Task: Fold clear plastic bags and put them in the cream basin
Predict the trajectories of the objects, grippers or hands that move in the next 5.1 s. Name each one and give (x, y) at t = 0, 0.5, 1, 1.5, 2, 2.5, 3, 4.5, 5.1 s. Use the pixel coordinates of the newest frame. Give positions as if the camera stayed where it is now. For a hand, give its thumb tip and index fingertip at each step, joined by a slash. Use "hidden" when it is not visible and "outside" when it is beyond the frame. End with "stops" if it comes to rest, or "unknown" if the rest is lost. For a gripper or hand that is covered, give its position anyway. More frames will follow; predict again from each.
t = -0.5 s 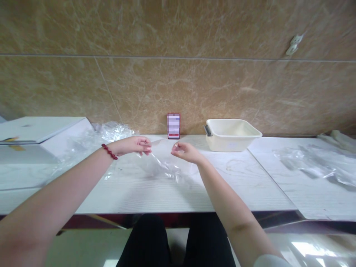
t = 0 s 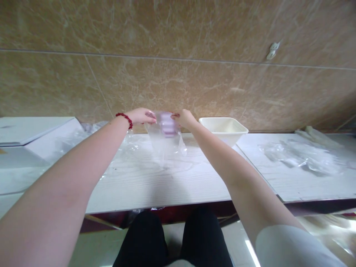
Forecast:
clear plastic bag: (165, 136) (166, 147) (175, 159) (175, 160) (173, 163) (171, 161) (169, 161) (177, 156) (180, 155)
left hand: (157, 123)/(156, 123) (158, 144)/(159, 142) (163, 166)/(164, 162) (162, 161)/(162, 161) (163, 162)/(163, 159) (164, 168)/(166, 162) (162, 167)/(164, 159) (174, 163)/(172, 153) (180, 159)/(180, 152)
right hand: (172, 117)/(172, 119) (180, 143)/(174, 138) (178, 179)/(173, 174) (183, 184)/(177, 180) (186, 181)/(180, 178) (168, 167)/(165, 161) (169, 168)/(166, 161) (189, 149)/(191, 148) (189, 148)/(190, 148)

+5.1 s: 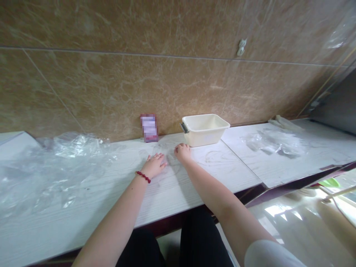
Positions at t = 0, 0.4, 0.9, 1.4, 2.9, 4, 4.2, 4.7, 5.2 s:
clear plastic bag: (166, 159) (165, 158) (162, 158) (162, 161) (160, 161) (159, 162) (158, 162) (155, 163) (156, 170)
left hand: (166, 163)/(165, 155) (159, 153)/(160, 148) (159, 149)/(157, 147) (157, 155)/(157, 151) (159, 157)/(156, 152) (157, 157)/(152, 150) (152, 157)/(145, 150) (134, 153)/(132, 148) (143, 199)/(143, 190)
right hand: (175, 150)/(176, 149) (172, 147)/(171, 145) (168, 148)/(164, 148) (169, 154)/(166, 153) (170, 164)/(168, 154) unknown

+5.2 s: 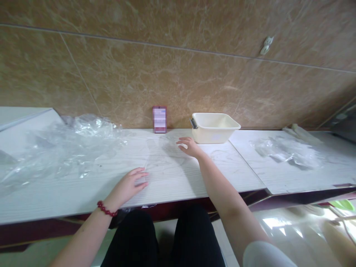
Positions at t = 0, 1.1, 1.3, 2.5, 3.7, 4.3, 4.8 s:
clear plastic bag: (162, 159) (158, 184) (162, 174) (163, 164) (169, 163) (170, 164) (171, 167)
left hand: (148, 182)/(148, 175) (142, 200)/(145, 186) (147, 182)/(148, 182) (153, 161)/(151, 156) (169, 167)/(168, 160) (178, 174)/(180, 163) (178, 175)/(181, 163)
right hand: (180, 147)/(177, 144) (180, 184)/(169, 180) (178, 177)/(171, 177) (179, 163)/(180, 150) (181, 163)/(179, 151) (184, 162)/(179, 152) (182, 168)/(183, 163)

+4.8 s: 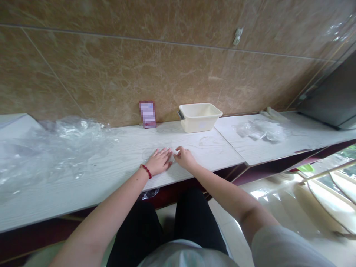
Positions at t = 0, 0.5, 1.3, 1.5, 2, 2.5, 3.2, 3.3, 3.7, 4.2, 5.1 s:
clear plastic bag: (164, 156) (164, 157) (164, 154) (162, 155) (162, 155) (162, 157) (165, 146) (163, 145) (152, 144) (156, 142) (158, 140)
right hand: (174, 156)/(175, 151) (178, 155)/(177, 152) (169, 151)/(168, 144) (169, 151)/(168, 144) (174, 159)/(171, 156) (178, 160)/(178, 163) (179, 129)/(173, 132) (180, 124)/(170, 131) (163, 136)/(159, 140) (163, 138)/(160, 137) (165, 134)/(165, 132)

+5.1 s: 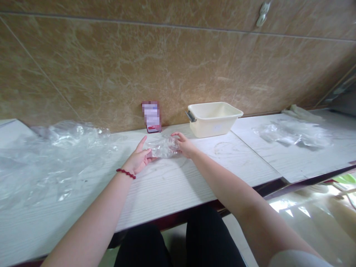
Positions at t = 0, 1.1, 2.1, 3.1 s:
left hand: (152, 150)/(147, 137) (161, 156)/(163, 147) (155, 151)/(152, 139) (158, 146)/(159, 140)
right hand: (172, 140)/(173, 137) (163, 146)/(160, 139) (178, 138)/(180, 132) (165, 146)/(162, 146)

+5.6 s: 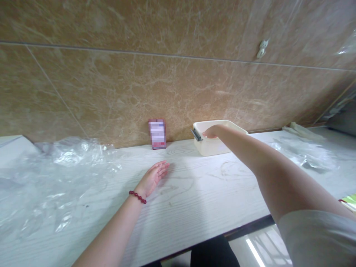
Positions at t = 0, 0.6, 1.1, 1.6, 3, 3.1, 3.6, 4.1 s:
clear plastic bag: hidden hidden hidden hidden (61, 181) (57, 181) (34, 180) (55, 177)
left hand: (162, 165)/(166, 162) (162, 166)/(166, 163) (163, 165)/(166, 162) (162, 166)/(165, 160) (60, 172)/(58, 171) (55, 172)/(53, 171) (33, 152)/(29, 157) (40, 155)/(42, 166)

